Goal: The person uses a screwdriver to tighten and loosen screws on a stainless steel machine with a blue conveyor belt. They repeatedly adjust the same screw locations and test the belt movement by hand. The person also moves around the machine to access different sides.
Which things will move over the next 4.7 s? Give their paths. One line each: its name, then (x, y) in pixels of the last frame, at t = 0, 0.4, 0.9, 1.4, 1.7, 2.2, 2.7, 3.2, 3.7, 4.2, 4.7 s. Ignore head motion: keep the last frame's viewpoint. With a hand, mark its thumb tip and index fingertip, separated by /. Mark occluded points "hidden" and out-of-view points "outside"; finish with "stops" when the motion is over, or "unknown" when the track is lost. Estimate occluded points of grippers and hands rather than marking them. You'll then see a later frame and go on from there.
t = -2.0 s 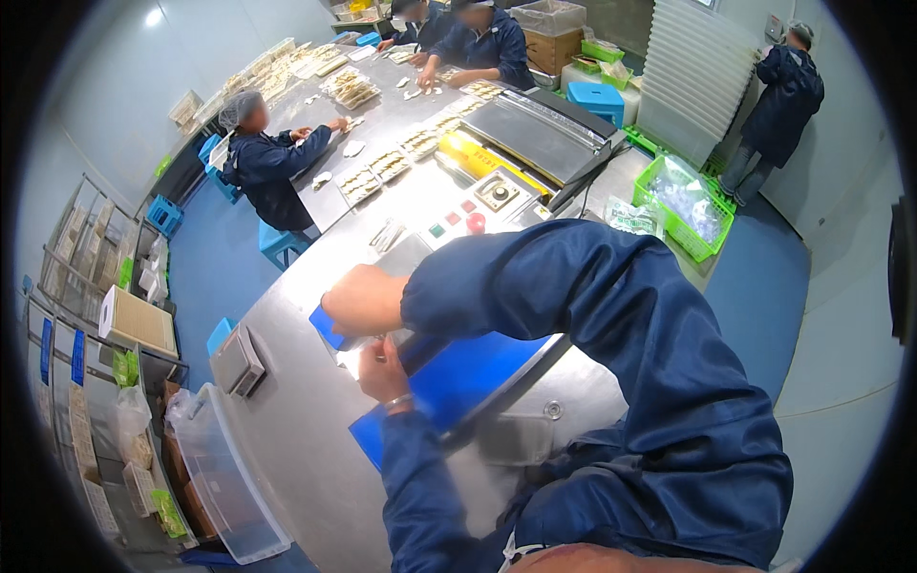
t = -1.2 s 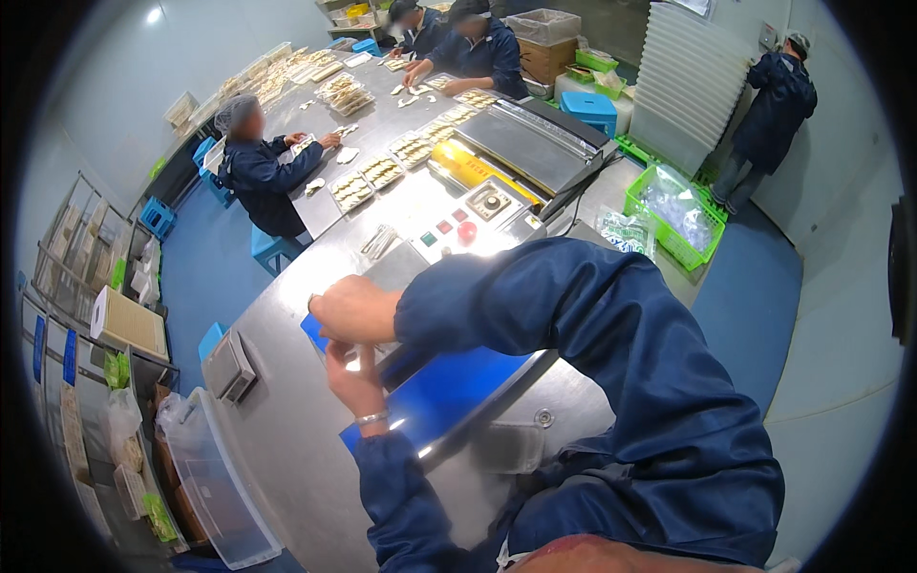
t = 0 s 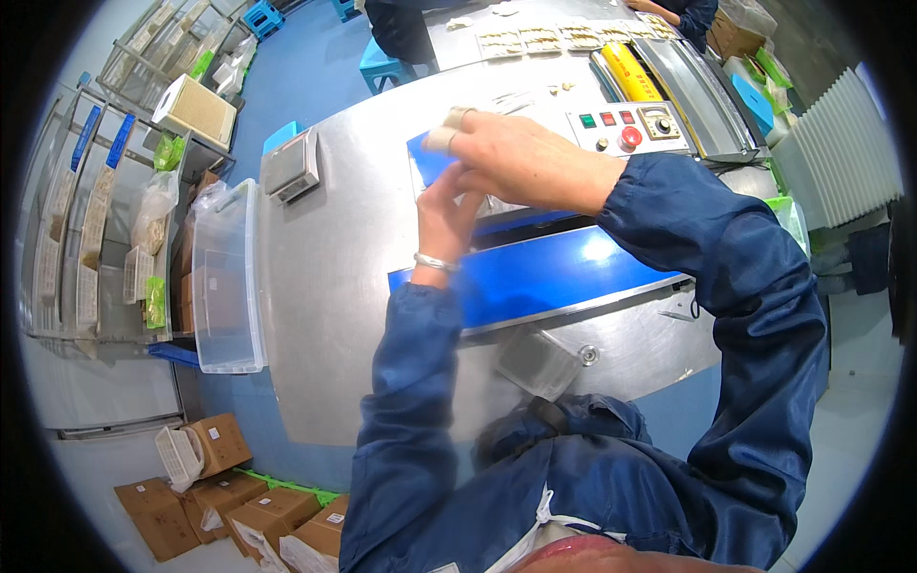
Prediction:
black and orange screwdriver: hidden hidden hidden (498, 178) (487, 174) (494, 171) (500, 169) (500, 151) hidden hidden hidden
left hand: (481, 187)/(472, 172) (488, 181)/(475, 173) (501, 182)/(489, 169) (512, 179)/(495, 157) (496, 178)/(484, 157) (491, 181)/(483, 163) (509, 177)/(496, 161) (500, 172)/(487, 154) (502, 173)/(485, 147) (485, 178)/(473, 168) (484, 181)/(473, 171)
right hand: (468, 174)/(470, 158) (482, 171)/(478, 158) (482, 170)/(486, 160) (492, 160)/(501, 155) (494, 169)/(476, 163) (481, 167)/(483, 154) (484, 174)/(484, 160) (483, 162)/(495, 147) (478, 152)/(489, 139) (462, 169)/(479, 150) (469, 175)/(472, 154)

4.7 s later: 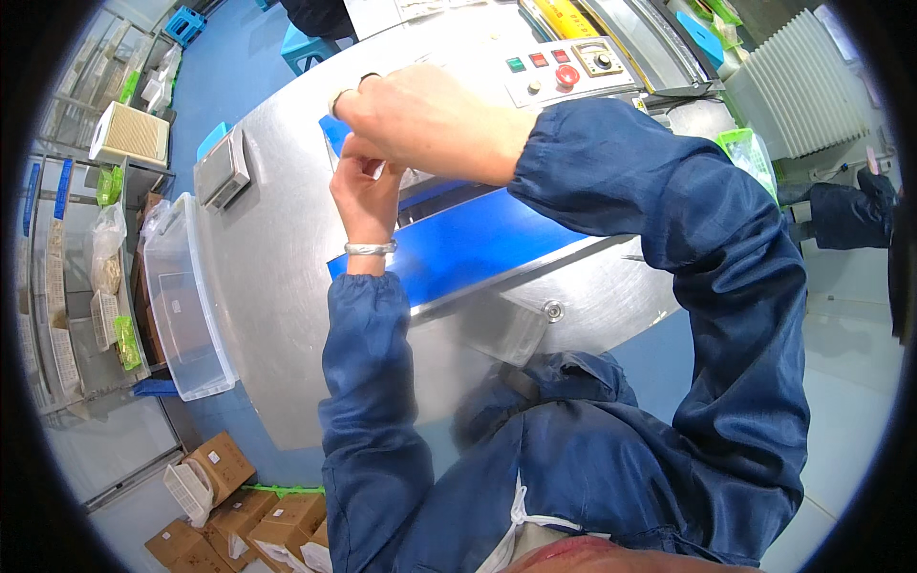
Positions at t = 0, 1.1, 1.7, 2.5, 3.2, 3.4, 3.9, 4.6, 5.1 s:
black and orange screwdriver: hidden hidden hidden (405, 129) (610, 300) (601, 294) (610, 253) stops
left hand: (401, 148)/(387, 139) (413, 146)/(395, 136) (405, 147)/(390, 137) (404, 153)/(377, 125) (456, 329)/(456, 320) (459, 335)/(459, 325) (461, 335)/(458, 328) (581, 323)/(577, 306) (597, 273)/(594, 269)
right hand: (375, 146)/(376, 121) (371, 135)/(386, 106) (381, 143)/(370, 123) (404, 104)/(413, 83) (628, 300)/(619, 305) (616, 294)/(616, 294) (634, 245)/(637, 246) (589, 311)/(580, 307) (623, 158)/(632, 123)

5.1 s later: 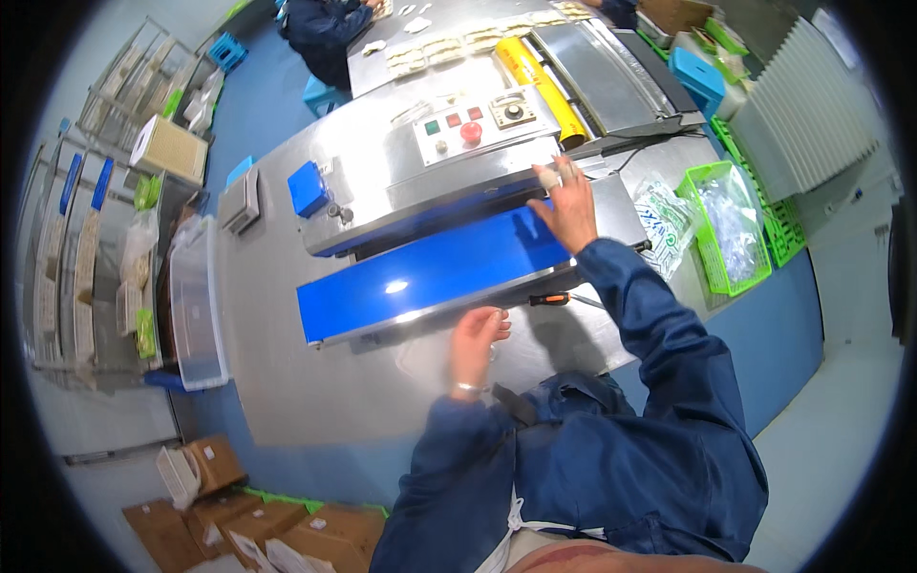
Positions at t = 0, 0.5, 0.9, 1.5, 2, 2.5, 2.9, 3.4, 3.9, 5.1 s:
left hand: (493, 315)/(496, 311) (502, 290)/(506, 290) (500, 291)/(504, 291) (488, 287)/(490, 286) (498, 244)/(504, 242) (507, 224)/(520, 225) (495, 222)/(503, 221) (494, 232)/(501, 231) (505, 175)/(502, 169) (512, 165)/(508, 162)
right hand: (534, 204)/(535, 169) (546, 180)/(534, 147) (546, 177)/(530, 145) (550, 176)/(533, 150) (538, 209)/(528, 192) (524, 222)/(516, 213) (519, 162)/(518, 156) (527, 164)/(525, 160) (526, 159)/(530, 158) (524, 160)/(519, 157)

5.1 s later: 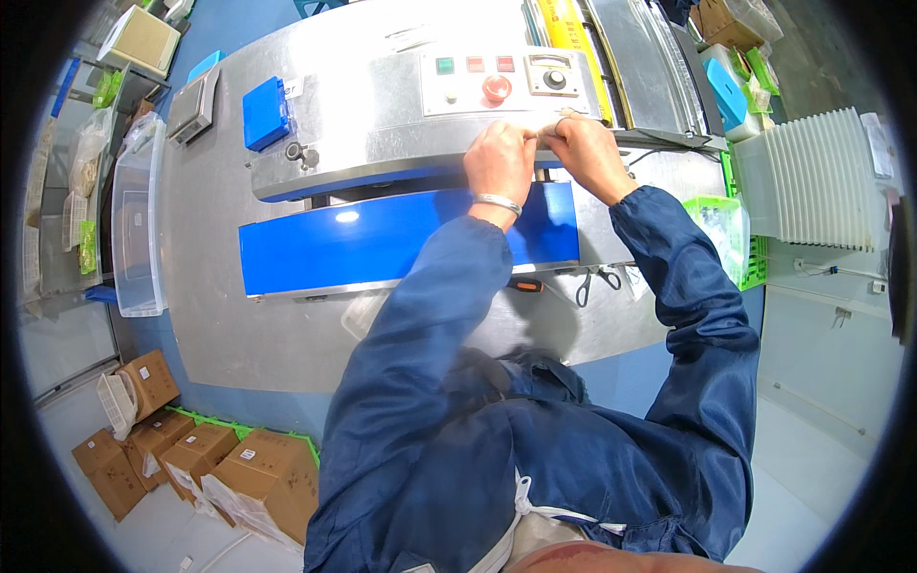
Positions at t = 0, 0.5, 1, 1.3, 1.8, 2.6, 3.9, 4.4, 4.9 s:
black and orange screwdriver: (524, 284) (524, 284) (524, 284) (520, 284) (567, 298) (621, 133) (597, 119) stops
right hand: (549, 140)/(542, 134) (549, 141)/(540, 132) (585, 270)/(582, 270) (544, 297)/(542, 285) (585, 307)/(576, 282) (646, 143)/(644, 121) (616, 119)/(618, 100) stops

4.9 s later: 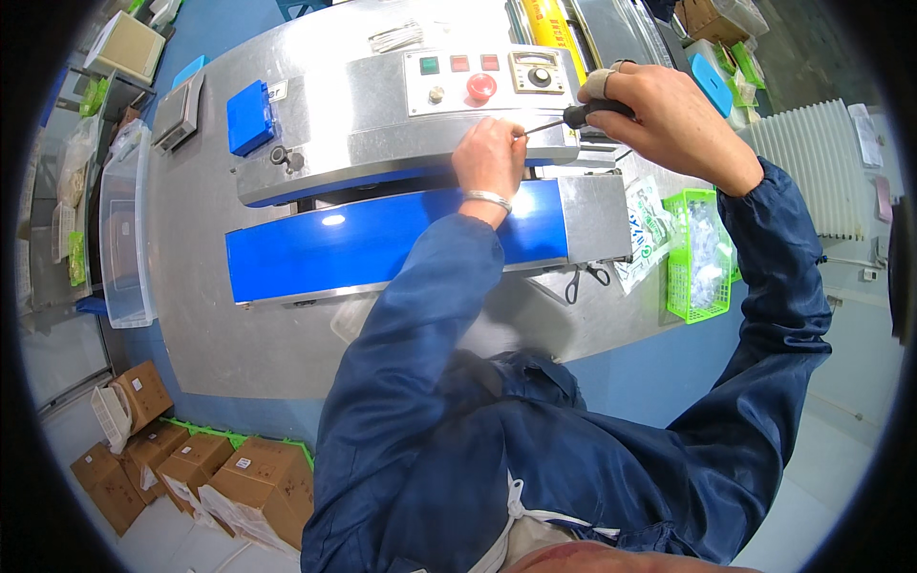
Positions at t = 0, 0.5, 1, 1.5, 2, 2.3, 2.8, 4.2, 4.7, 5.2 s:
black and orange screwdriver: (579, 115) (574, 111) (576, 112) (573, 113) (569, 104) (571, 104) (557, 101) (578, 92) (574, 96) (571, 99)
left hand: (522, 140)/(520, 137) (520, 137)/(519, 136) (512, 144)/(512, 128) (532, 136)/(527, 129) (512, 121)/(520, 103) (563, 124)/(559, 94) (567, 120)/(562, 90) (557, 114)/(555, 89) (548, 111)/(550, 89) (557, 119)/(558, 94)
right hand: (600, 112)/(602, 99) (583, 93)/(597, 88) (582, 91)/(598, 92) (575, 91)/(592, 81) (569, 89)/(583, 72) (568, 77)/(592, 74) (561, 89)/(580, 79) (577, 84)/(597, 87) (582, 95)/(597, 104) (578, 101)/(572, 86)

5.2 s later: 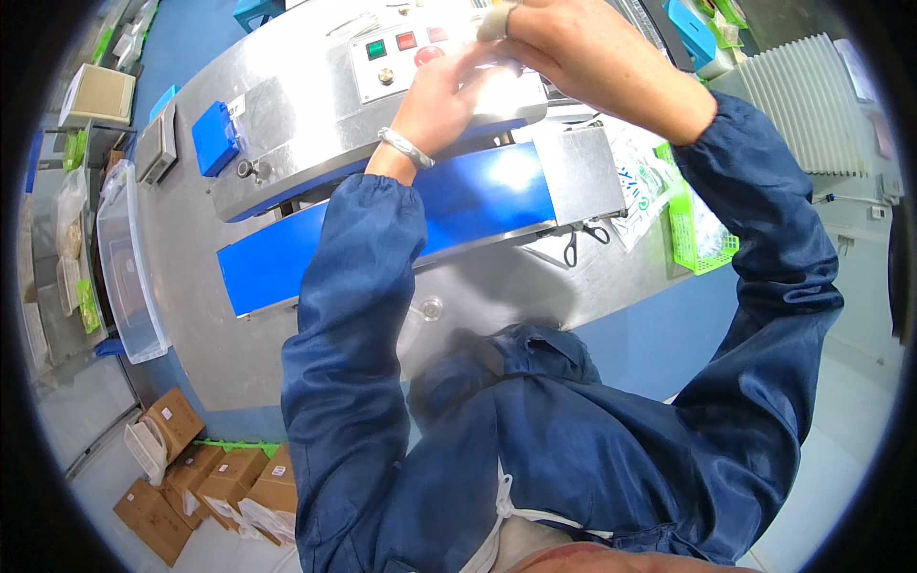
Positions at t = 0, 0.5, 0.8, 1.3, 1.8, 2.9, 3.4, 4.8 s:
black and orange screwdriver: (507, 50) (507, 34) (501, 25) (501, 34) (515, 30) (482, 37) (494, 56) (498, 24)
left hand: (509, 76)/(507, 50) (499, 79)/(497, 52) (491, 78)/(488, 56) (494, 78)/(490, 53) (503, 78)/(498, 51) (487, 88)/(482, 80) (503, 89)/(492, 80) (485, 79)/(476, 70)
right hand: (518, 51)/(509, 37) (499, 47)/(509, 29) (506, 43)/(507, 26) (504, 35)/(525, 23) (518, 46)/(534, 35) (510, 60)/(488, 23) (513, 45)/(521, 37) (505, 26)/(512, 20)

